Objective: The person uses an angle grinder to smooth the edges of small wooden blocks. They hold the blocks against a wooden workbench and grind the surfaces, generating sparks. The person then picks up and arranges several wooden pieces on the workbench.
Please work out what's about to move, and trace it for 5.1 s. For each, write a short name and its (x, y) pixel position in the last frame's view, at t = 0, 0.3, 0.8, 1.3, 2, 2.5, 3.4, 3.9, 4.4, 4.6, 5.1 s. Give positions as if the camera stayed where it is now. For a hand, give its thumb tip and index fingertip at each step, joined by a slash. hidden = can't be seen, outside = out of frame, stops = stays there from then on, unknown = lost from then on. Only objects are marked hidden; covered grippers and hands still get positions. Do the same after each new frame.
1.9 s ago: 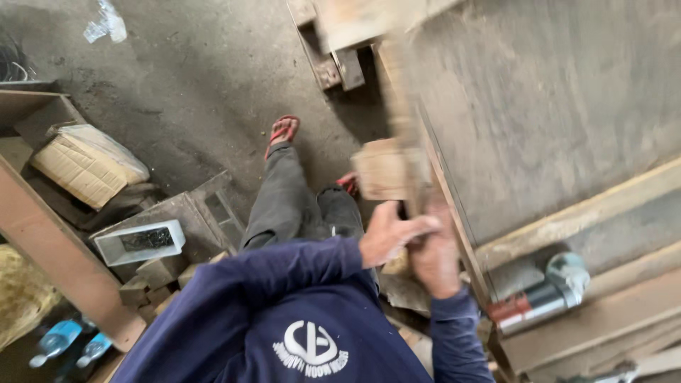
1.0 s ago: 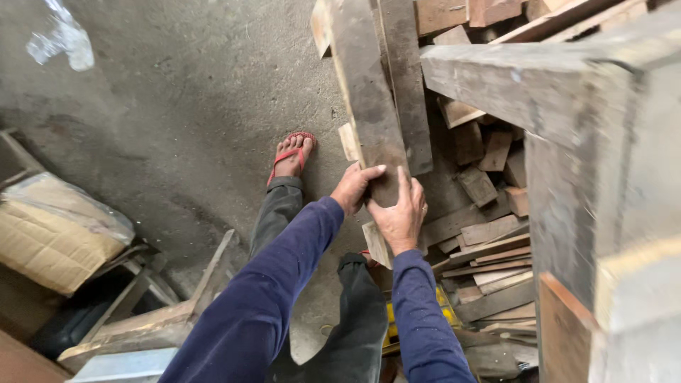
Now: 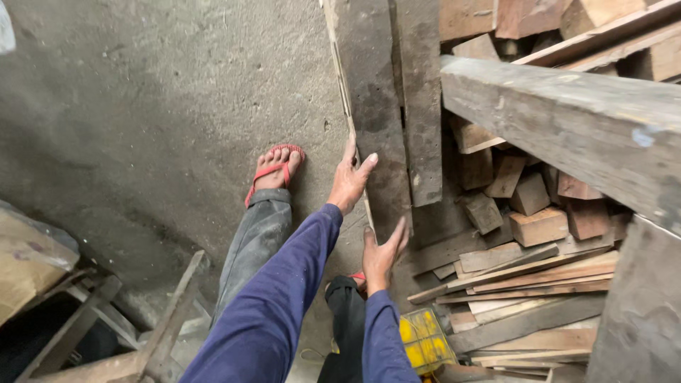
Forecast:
grey plank with pale wooden blocks: (372, 101) (375, 107) (370, 99) (369, 97) (366, 83) stops
left hand: (375, 156)/(353, 131) (377, 159)/(356, 134) (379, 160)/(356, 133) (375, 148)/(351, 120) (352, 291)/(354, 277) (286, 333)/(285, 302) (307, 229)/(308, 215) (279, 208)/(267, 186) (280, 204)/(269, 176) (292, 216)/(278, 181) (322, 231)/(310, 195)
right hand: (369, 228)/(407, 217) (388, 235)/(397, 239) (386, 245)/(387, 241) (378, 234)/(377, 230) (365, 278)/(362, 252) (305, 373)/(319, 297) (326, 231)/(330, 208) (308, 227)/(328, 203) (315, 218)/(346, 194) (322, 204)/(357, 179) (347, 162)/(385, 135)

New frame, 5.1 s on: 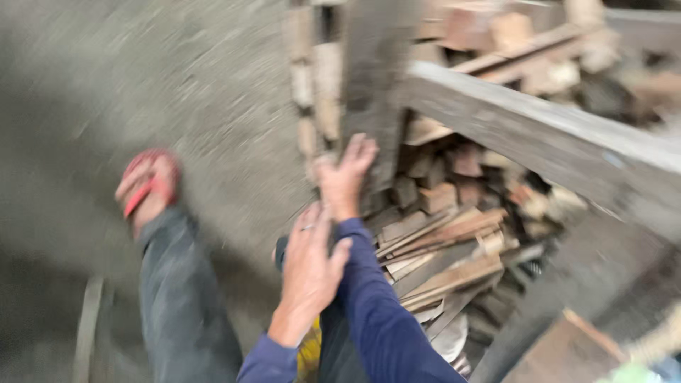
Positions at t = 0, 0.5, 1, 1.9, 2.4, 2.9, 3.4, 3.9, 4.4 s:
grey plank with pale wooden blocks: (372, 69) (371, 53) (371, 106) (401, 132) (421, 143) (411, 134) (404, 121) (389, 107) (402, 93)
weathered plank with grey wooden blocks: (322, 69) (322, 69) (322, 69) (329, 90) (337, 91) (337, 86) (327, 83) (326, 76) (333, 71)
left hand: (346, 243)/(324, 206) (372, 240)/(358, 209) (361, 237)/(345, 213) (334, 162)/(317, 161) (351, 162)/(325, 166) (352, 162)/(323, 169) (328, 158)/(301, 155) (328, 154)/(304, 132) (337, 94)/(310, 64)
right hand: (320, 160)/(361, 134) (326, 161)/(370, 132) (361, 172)/(385, 131) (373, 208)/(400, 172) (386, 210)/(418, 173) (380, 205)/(413, 170) (373, 204)/(406, 169) (363, 197)/(390, 163) (368, 193)/(397, 159)

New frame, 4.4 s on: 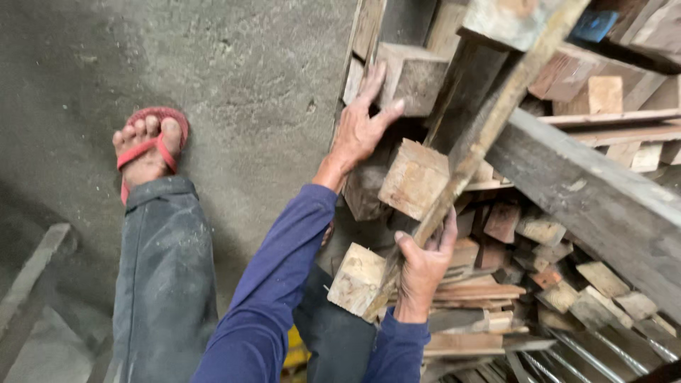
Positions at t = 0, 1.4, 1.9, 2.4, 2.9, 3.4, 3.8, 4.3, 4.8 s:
grey plank with pale wooden blocks: (490, 128) (421, 96) (424, 86) (434, 81) (425, 99) stops
weathered plank with grey wooden blocks: (402, 80) (385, 20) (385, 20) (385, 20) hidden hidden hidden hidden hidden
left hand: (401, 106)/(380, 64) (379, 283)/(366, 244) (385, 263)/(373, 228) (392, 260)/(380, 226) (394, 267)/(384, 232) (385, 283)/(375, 247) (402, 360)/(409, 320) outside outside
right hand: (401, 235)/(447, 205) (361, 175)/(409, 166) (361, 175)/(418, 162) (365, 162)/(421, 158) (364, 155)/(421, 152) (358, 166)/(413, 153) (439, 270)/(441, 245) outside outside

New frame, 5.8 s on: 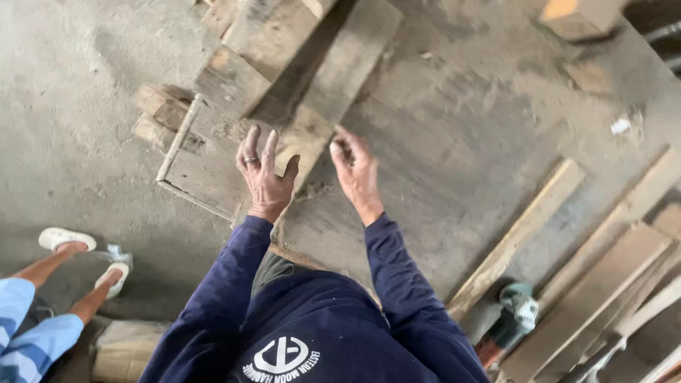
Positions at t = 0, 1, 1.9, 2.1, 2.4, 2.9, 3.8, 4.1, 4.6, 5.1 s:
plank with blocks and a reddish end block: (275, 32) (382, 5) (427, 183) (425, 199) (424, 201) (428, 201) (410, 221) (410, 217) (403, 214) (404, 215)
left hand: (298, 154)/(270, 127) (299, 130)/(243, 76) (343, 229)/(343, 190) (344, 262)/(348, 241) (352, 267)/(351, 243) (355, 227)/(367, 204) (404, 255)/(411, 211) (420, 254)/(428, 204) (408, 255)/(420, 206) (408, 252)/(423, 203)
right hand: (334, 146)/(338, 126) (356, 49)/outside (408, 202)/(468, 187) (404, 238)/(458, 230) (418, 260)/(452, 246) (417, 226)/(447, 208) (432, 217)/(444, 207) (430, 204)/(432, 204) (427, 212)/(430, 210) (433, 225)/(438, 216)

